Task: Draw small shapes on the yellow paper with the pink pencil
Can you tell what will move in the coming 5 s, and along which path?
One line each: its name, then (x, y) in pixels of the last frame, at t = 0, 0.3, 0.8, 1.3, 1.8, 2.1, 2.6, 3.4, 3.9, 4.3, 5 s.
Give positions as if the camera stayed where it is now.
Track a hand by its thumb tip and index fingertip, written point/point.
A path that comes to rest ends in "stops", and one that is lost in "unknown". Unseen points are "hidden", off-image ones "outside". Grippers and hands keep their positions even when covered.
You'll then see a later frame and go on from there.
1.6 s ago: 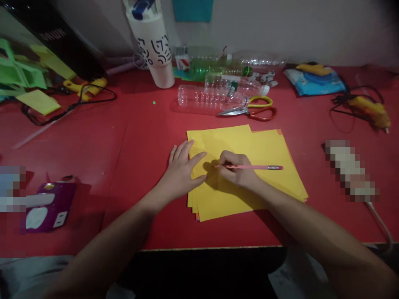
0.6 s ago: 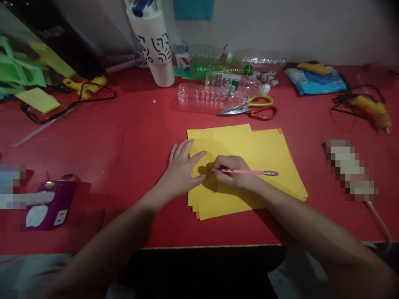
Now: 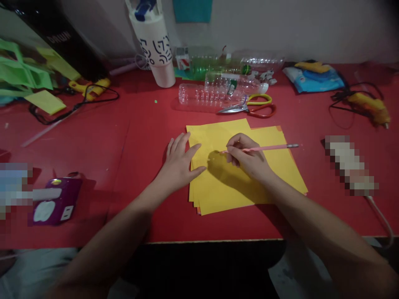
pink pencil: (259, 149) (262, 167) (251, 171) (253, 171) (250, 171) (249, 171) (249, 169) (252, 168) (253, 168) (252, 169) (243, 173)
left hand: (204, 167)/(200, 147) (198, 173)/(200, 156) (194, 166)/(200, 170) (193, 168)/(205, 170) (200, 175)/(204, 171) stops
right hand: (226, 148)/(230, 149) (224, 167)/(224, 165) (219, 172)/(224, 174) (219, 172)/(224, 174) (218, 173)/(222, 176) (218, 173)/(223, 175) (218, 167)/(224, 171) (223, 170)/(227, 171) (224, 172)/(228, 172) (223, 172)/(227, 173) (215, 172)/(220, 174)

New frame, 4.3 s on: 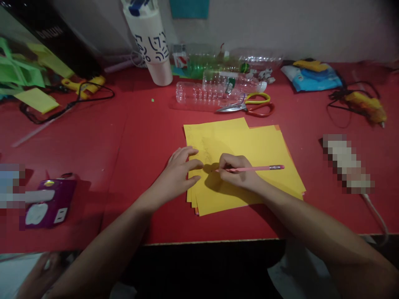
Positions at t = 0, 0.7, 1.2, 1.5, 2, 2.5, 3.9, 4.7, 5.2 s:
pink pencil: (251, 169) (242, 172) (245, 172) (247, 173) (251, 171) (250, 173) (253, 173) (248, 170) (246, 169)
left hand: (197, 175)/(201, 170) (197, 175)/(202, 170) (197, 175)/(202, 170) (197, 175)/(201, 170) (197, 175)/(201, 170) (197, 175)/(201, 169) (200, 175)/(205, 157) (199, 172)/(206, 162) (200, 172)/(205, 162)

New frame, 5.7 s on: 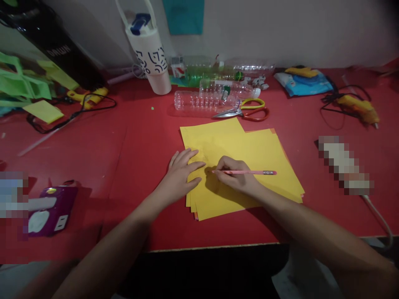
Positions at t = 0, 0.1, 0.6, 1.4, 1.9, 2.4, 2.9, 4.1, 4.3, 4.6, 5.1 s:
pink pencil: (244, 172) (244, 172) (247, 171) (247, 172) (243, 175) (242, 177) (246, 175) stops

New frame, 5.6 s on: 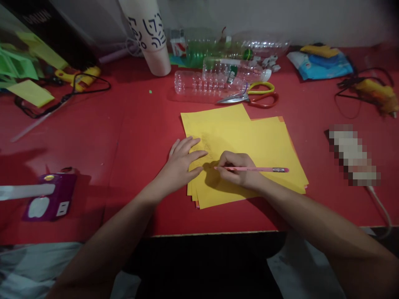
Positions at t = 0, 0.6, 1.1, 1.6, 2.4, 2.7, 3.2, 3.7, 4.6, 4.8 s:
pink pencil: (252, 169) (255, 166) (259, 154) (259, 159) (256, 161) (256, 161) stops
yellow paper sheet with pencil drawings: (223, 152) (220, 153) (214, 146) (211, 144) stops
right hand: (219, 168)/(223, 171) (219, 164)/(223, 166) (225, 153)/(229, 154) (224, 161)/(228, 163) stops

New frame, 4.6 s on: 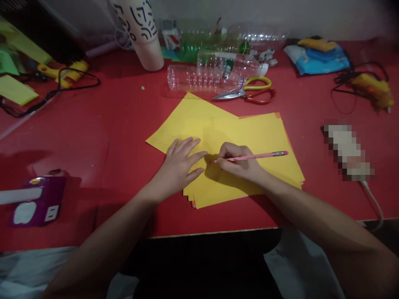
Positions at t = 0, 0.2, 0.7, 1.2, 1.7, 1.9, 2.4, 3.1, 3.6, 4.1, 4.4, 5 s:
pink pencil: (251, 157) (251, 156) (251, 158) (240, 157) (256, 150) (269, 134) (259, 123) (254, 132) (248, 137) (258, 126) (245, 137) (245, 136)
yellow paper sheet with pencil drawings: (205, 142) (205, 142) (205, 142) (219, 156) (235, 158) (235, 162) (231, 161) stops
left hand: (202, 167)/(206, 155) (202, 167)/(206, 155) (202, 167)/(206, 156) (194, 163)/(207, 159) (200, 166)/(202, 150) (195, 154)/(198, 142) (200, 156)/(203, 137) (203, 155)/(199, 140) (195, 148)/(199, 140) (207, 166)/(210, 148) stops
right hand: (218, 161)/(224, 163) (218, 162)/(224, 164) (218, 163)/(224, 166) (221, 144)/(211, 139) (226, 137)/(219, 142) (232, 131)/(233, 129) (228, 127)/(230, 126) (220, 132)/(226, 134) (220, 138)/(224, 140) (223, 125)/(228, 128) (215, 136)/(221, 138) (216, 137)/(222, 139)

